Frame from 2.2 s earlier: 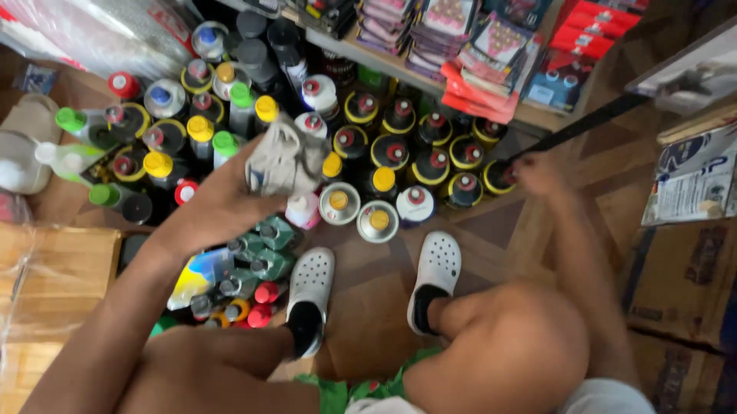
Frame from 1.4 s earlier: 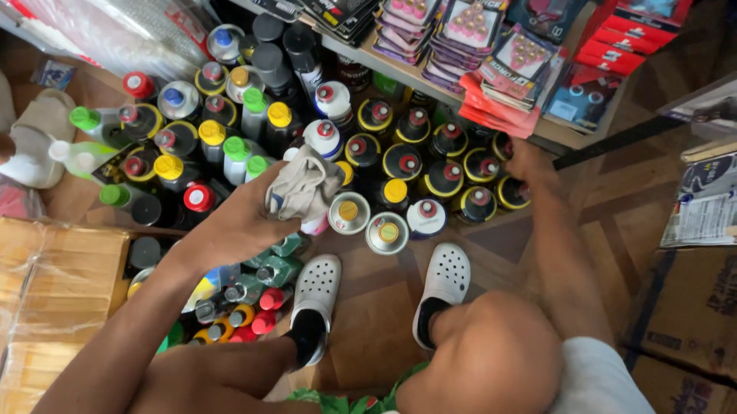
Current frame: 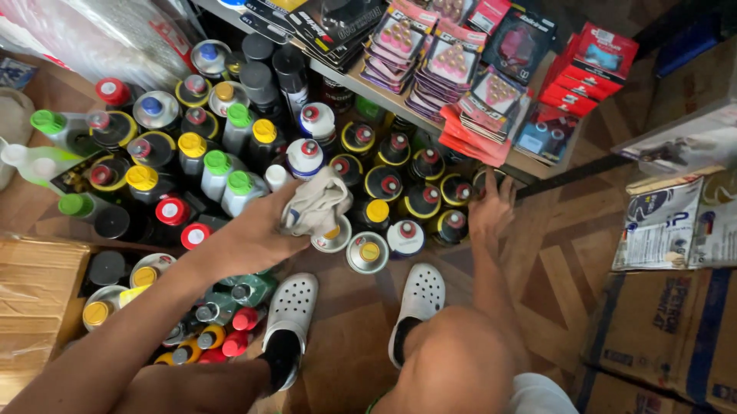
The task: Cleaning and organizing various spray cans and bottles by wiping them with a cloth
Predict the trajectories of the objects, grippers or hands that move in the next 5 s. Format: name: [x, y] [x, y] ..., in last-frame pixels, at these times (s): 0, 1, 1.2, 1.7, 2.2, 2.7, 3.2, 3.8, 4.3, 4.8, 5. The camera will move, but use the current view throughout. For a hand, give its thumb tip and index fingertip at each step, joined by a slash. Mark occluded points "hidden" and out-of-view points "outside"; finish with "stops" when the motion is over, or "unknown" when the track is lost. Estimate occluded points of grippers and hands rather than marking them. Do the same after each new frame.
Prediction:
grey wiping cloth: [317, 205] [329, 193] [359, 212] [342, 248] [346, 240] [350, 234] [299, 291] [307, 315] [296, 287] [330, 279] [300, 263]
yellow and black oil bottle: [489, 184] [501, 196] [506, 206] [518, 208] [326, 245] [284, 251] [294, 223] [287, 225] [233, 248] [281, 263] [290, 254]
left hand: [310, 244]/[319, 186] [321, 232]/[324, 184] [340, 234]/[335, 195] [388, 247]/[396, 146] [341, 281]/[315, 208] [285, 262]/[275, 233] [307, 239]/[297, 218] [289, 250]/[283, 220] [225, 260]/[225, 228] [275, 265]/[254, 231] [283, 254]/[279, 226]
right hand: [479, 190]/[486, 166] [488, 211]/[503, 193] [491, 225]/[508, 205] [520, 243]/[554, 207] [365, 232]/[329, 170] [352, 233]/[344, 211] [316, 281]/[297, 226] [325, 330]/[306, 267] [288, 284]/[298, 244] [314, 256]/[337, 234] [300, 266]/[316, 218]

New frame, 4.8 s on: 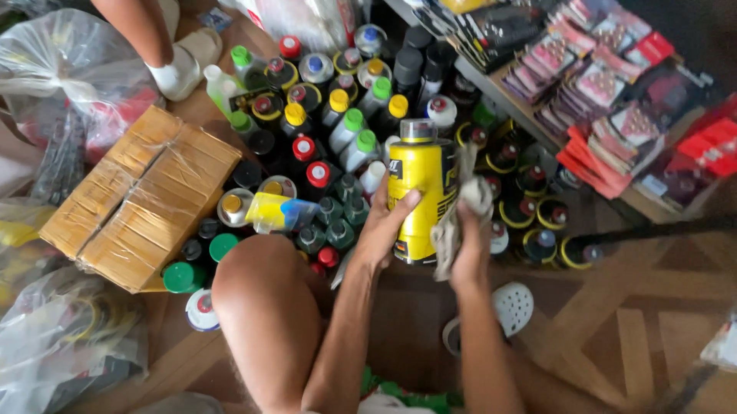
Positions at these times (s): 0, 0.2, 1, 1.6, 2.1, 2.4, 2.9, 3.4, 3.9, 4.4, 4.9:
grey wiping cloth: [465, 213] [456, 184] [504, 208] [500, 186] [504, 205] [480, 190] [445, 252] [458, 262] [508, 202] [460, 219] [524, 221]
yellow and black oil bottle: [420, 193] [429, 189] [460, 204] [459, 206] [459, 200] [440, 209] [423, 174] [436, 191] [458, 235] [475, 196] [487, 268]
left hand: [423, 188]/[394, 170] [431, 182]/[415, 172] [461, 208]/[437, 172] [454, 215]/[448, 183] [469, 213]/[434, 172] [461, 222]/[439, 184] [456, 208]/[418, 162] [459, 235]/[431, 173] [476, 276]/[472, 217] [463, 229]/[444, 176] [485, 309]/[497, 240]
right hand: [453, 194]/[467, 191] [440, 197]/[467, 162] [481, 218]/[483, 195] [474, 198]/[495, 173] [475, 200]/[488, 182] [469, 190]/[468, 176] [472, 247]/[450, 231] [486, 257]/[467, 243] [495, 214]/[497, 178] [434, 229]/[470, 216] [550, 245]/[525, 218]

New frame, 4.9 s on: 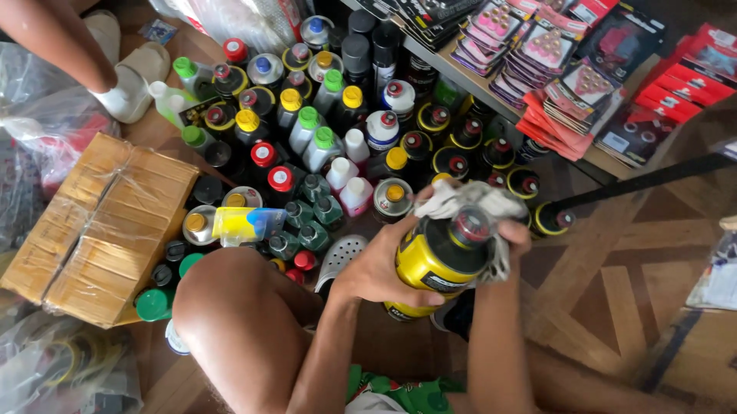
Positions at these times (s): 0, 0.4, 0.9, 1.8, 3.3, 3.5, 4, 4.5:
grey wiping cloth: [474, 205] [439, 225] [424, 247] [445, 224] [409, 181] stops
yellow and black oil bottle: [438, 259] [409, 204] [400, 213] [408, 262] [595, 267] [635, 270] [590, 215] [560, 179]
left hand: [439, 301]/[446, 228] [429, 247]/[397, 180] [413, 251]/[390, 194] [408, 296]/[416, 238] [546, 301]/[550, 232] [496, 277]/[503, 230] [466, 254]/[475, 218] [462, 240]/[472, 210]
right hand: [503, 225]/[475, 201] [409, 228]/[448, 193] [419, 240]/[414, 227] [432, 244]/[435, 202] [575, 306]/[600, 252] [629, 301]/[646, 263] [625, 200]/[644, 196] [597, 170]/[605, 167]

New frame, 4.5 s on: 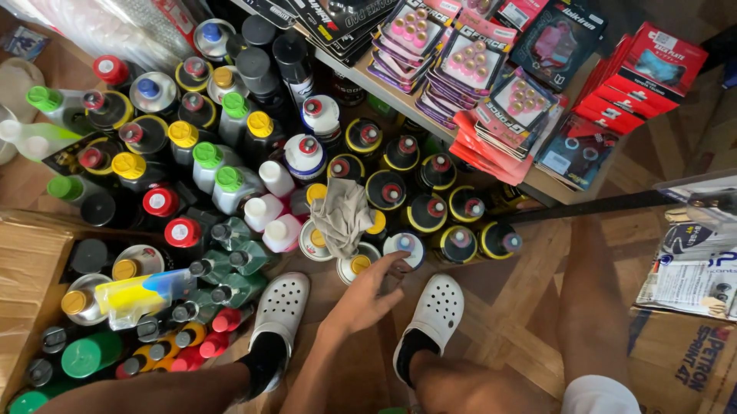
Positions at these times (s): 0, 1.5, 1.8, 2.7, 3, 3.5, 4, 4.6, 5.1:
grey wiping cloth: [342, 215] [342, 215] [342, 215] [323, 217] [342, 181] [395, 195] [478, 185] [468, 125] [340, 161]
left hand: [400, 293]/[409, 254] [345, 269]/[345, 245] [291, 198]/[299, 160] [309, 266]/[295, 177] [307, 208]/[312, 172] [330, 258]/[342, 217] [170, 190]/[182, 163] [108, 161]/[94, 149] [287, 262]/[292, 189]
right hand: [547, 174]/[555, 168] [602, 263]/[590, 256] [439, 231]/[435, 215] [329, 221]/[322, 194] [347, 199]/[332, 174] [381, 216]/[372, 175] [463, 184]/[476, 145] [449, 147]/[467, 99] [353, 211]/[291, 131]

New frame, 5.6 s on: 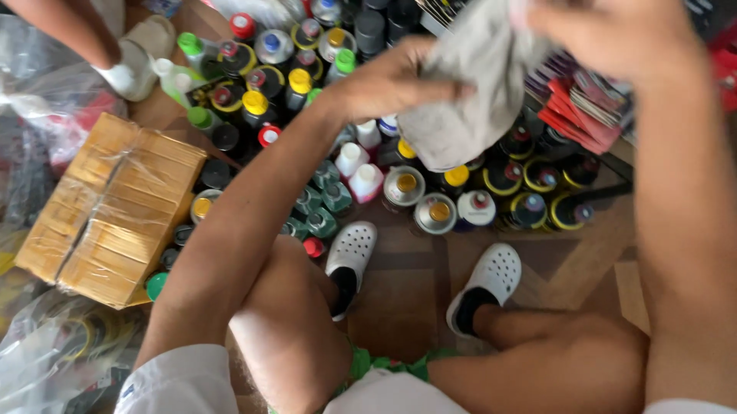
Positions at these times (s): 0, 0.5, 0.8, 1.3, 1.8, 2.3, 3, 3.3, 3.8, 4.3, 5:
grey wiping cloth: [472, 86] [469, 55] [499, 51] [491, 72] [406, 172] [412, 142] [372, 150] [374, 153] [376, 147] [375, 155] [427, 165]
left hand: [464, 90]/[474, 83] [451, 0]/outside [487, 35]/[468, 10] [491, 27]/[489, 7] [425, 163]/[435, 134] [425, 133]/[429, 103] [377, 135]/[373, 118] [381, 141]/[383, 116] [384, 138]/[385, 118] [386, 144]/[391, 119] [434, 142]/[419, 107]
right hand: [523, 59]/[515, 32] [485, 67]/[486, 19] [526, 19]/[538, 5] [529, 45]/[528, 21] [453, 194]/[448, 197] [550, 173]/[542, 163] [510, 152]/[533, 129] [517, 156]/[530, 131] [504, 154]/[525, 127] [503, 157]/[525, 121] [497, 152]/[523, 122]

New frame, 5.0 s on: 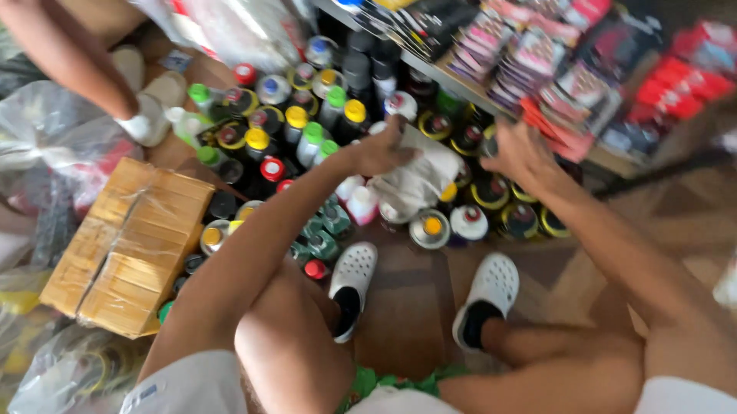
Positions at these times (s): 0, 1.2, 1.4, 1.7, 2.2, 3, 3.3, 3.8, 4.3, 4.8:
grey wiping cloth: [412, 175] [417, 193] [417, 187] [458, 104] [392, 26] [456, 117] [413, 89] [441, 143] [524, 109] [484, 120]
yellow and black oil bottle: [495, 145] [373, 110] [343, 109] [313, 109] [316, 86] [366, 92] [401, 47] [434, 35] [460, 60] [408, 85]
left hand: [417, 154]/[401, 124] [404, 125]/[391, 81] [389, 103]/[377, 78] [363, 83]/[362, 72] [361, 49]/[370, 56] [362, 67]/[381, 67] outside unknown
right hand: [479, 161]/[499, 133] [432, 199]/[422, 180] [431, 182]/[422, 166] [476, 110]/[471, 87] [393, 48]/outside [390, 136]/[403, 106] [458, 130]/[424, 83] [474, 108]/[440, 78] [478, 138]/[454, 101] [432, 158]/[438, 110]

